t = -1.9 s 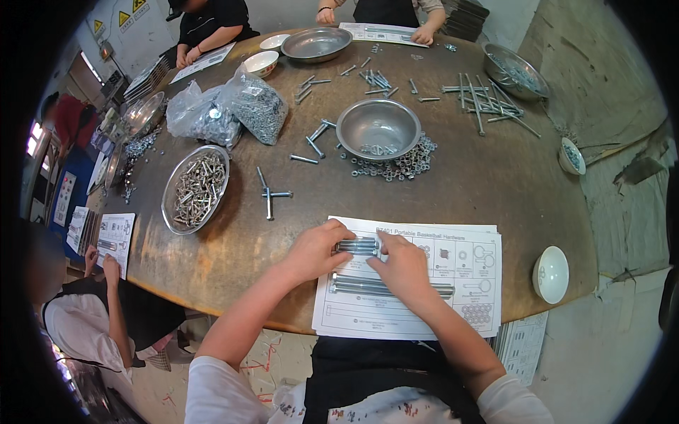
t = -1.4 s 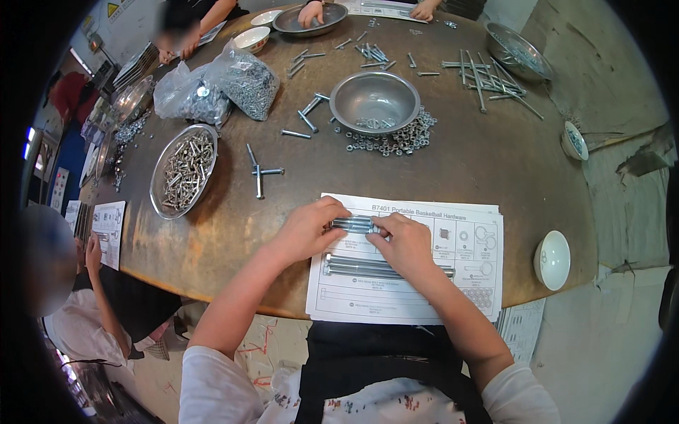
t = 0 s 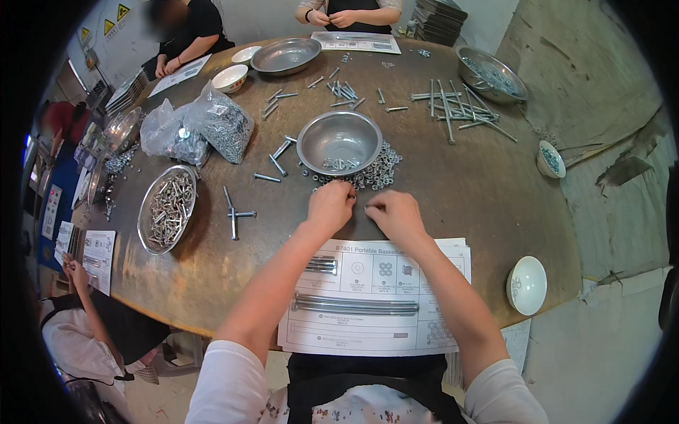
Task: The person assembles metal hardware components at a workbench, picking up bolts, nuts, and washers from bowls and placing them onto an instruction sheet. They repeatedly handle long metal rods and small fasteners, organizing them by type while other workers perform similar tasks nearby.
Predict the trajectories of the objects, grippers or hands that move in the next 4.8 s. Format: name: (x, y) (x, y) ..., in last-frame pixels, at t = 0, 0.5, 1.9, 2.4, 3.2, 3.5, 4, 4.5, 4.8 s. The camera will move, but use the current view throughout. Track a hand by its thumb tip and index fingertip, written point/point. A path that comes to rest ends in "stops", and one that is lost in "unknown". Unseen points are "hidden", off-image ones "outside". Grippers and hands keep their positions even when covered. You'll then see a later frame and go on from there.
group of small hex nuts: (361, 204) (387, 268) stops
small washer: hidden hidden (514, 284) (520, 275) (429, 269) (435, 267) (433, 268) (428, 272) (428, 272)
metal ring pin: hidden hidden hidden hidden hidden hidden (337, 152) (408, 200) (439, 244)
left hand: (352, 200)/(350, 195) (375, 282)/(378, 275) (246, 246)/(248, 239) (250, 248)/(252, 244) (251, 249)/(253, 245) (314, 168)/(315, 159) (343, 156)/(337, 147) (412, 194)/(416, 192) (440, 239)/(447, 212)
right hand: (370, 212)/(371, 207) (392, 269)/(392, 259) (518, 283)/(520, 280) (518, 277)/(518, 274) (428, 278)/(431, 266) (435, 268)/(435, 267) (431, 264)/(434, 265) (447, 245)/(442, 242) (438, 251)/(438, 232)

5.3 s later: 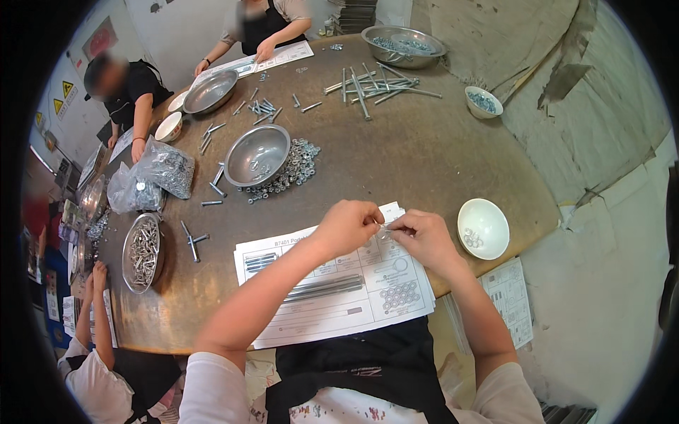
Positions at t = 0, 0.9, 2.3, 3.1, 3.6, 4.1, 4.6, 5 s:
metal ring pin: hidden (270, 172) (394, 235) (394, 246) stops
left hand: (375, 226)/(378, 218) (273, 170)/(267, 170) (396, 218)/(393, 219) (387, 250)/(391, 243) (383, 252)/(382, 247) (381, 249)/(379, 245) (384, 246)/(381, 244) (360, 239)/(355, 235)
right hand: (395, 235)/(393, 229) (407, 232)/(409, 221) (402, 241)/(401, 235) (397, 255)/(395, 245) (401, 245)/(403, 241) (400, 244)/(402, 239) (405, 250)/(405, 242) (428, 247)/(426, 233)

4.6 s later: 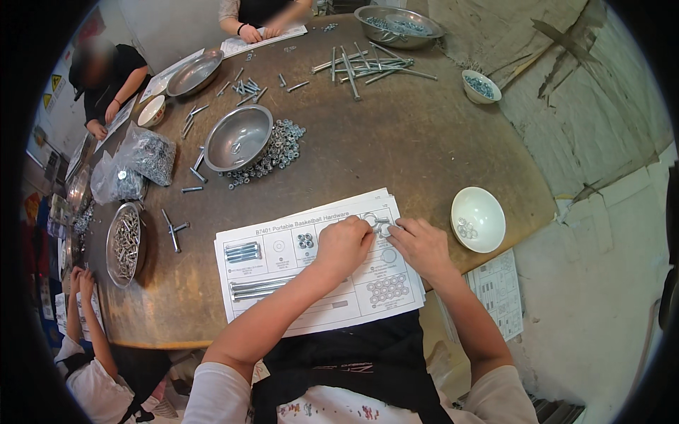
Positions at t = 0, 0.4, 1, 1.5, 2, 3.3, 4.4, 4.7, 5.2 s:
printed instruction sheet: (320, 267) (320, 267) (320, 267) (320, 267) (320, 267) (277, 290) (161, 319) (152, 312) (152, 312)
bunch of short bolts: (243, 252) (243, 252) (243, 252) (243, 252) (243, 252) (208, 277) (120, 314) stops
group of small hex nuts: (306, 241) (306, 241) (306, 241) (306, 241) hidden (279, 261) (144, 302) (145, 297) (145, 297)
small washer: (350, 233) (350, 233) (350, 233) hidden hidden (325, 251) hidden hidden hidden
metal ring pin: (375, 219) (375, 219) (375, 219) (375, 219) hidden (344, 239) (184, 282) (165, 278) (165, 278)
metal ring pin: (383, 230) (383, 232) (383, 232) (383, 232) hidden (347, 252) (189, 289) (169, 285) (169, 285)
long metal ring pin: hidden hidden (141, 233) (161, 212) (361, 246) (347, 282) (193, 312) (172, 308) (172, 308)
left hand: (371, 236)/(368, 234) (345, 229)/(340, 224) (145, 231)/(146, 233) (134, 209)/(141, 212) (369, 228)/(369, 238) (271, 356)/(283, 353) (178, 372)/(193, 369) (241, 344)/(252, 354) (287, 304)/(289, 305)
right hand: (393, 240)/(393, 232) (418, 237)/(416, 222) (422, 221)/(421, 219) (411, 210)/(404, 210) (375, 238)/(372, 228) (370, 215)/(370, 214) (204, 254)/(198, 237) (325, 100)/(323, 100) (338, 73)/(342, 60)

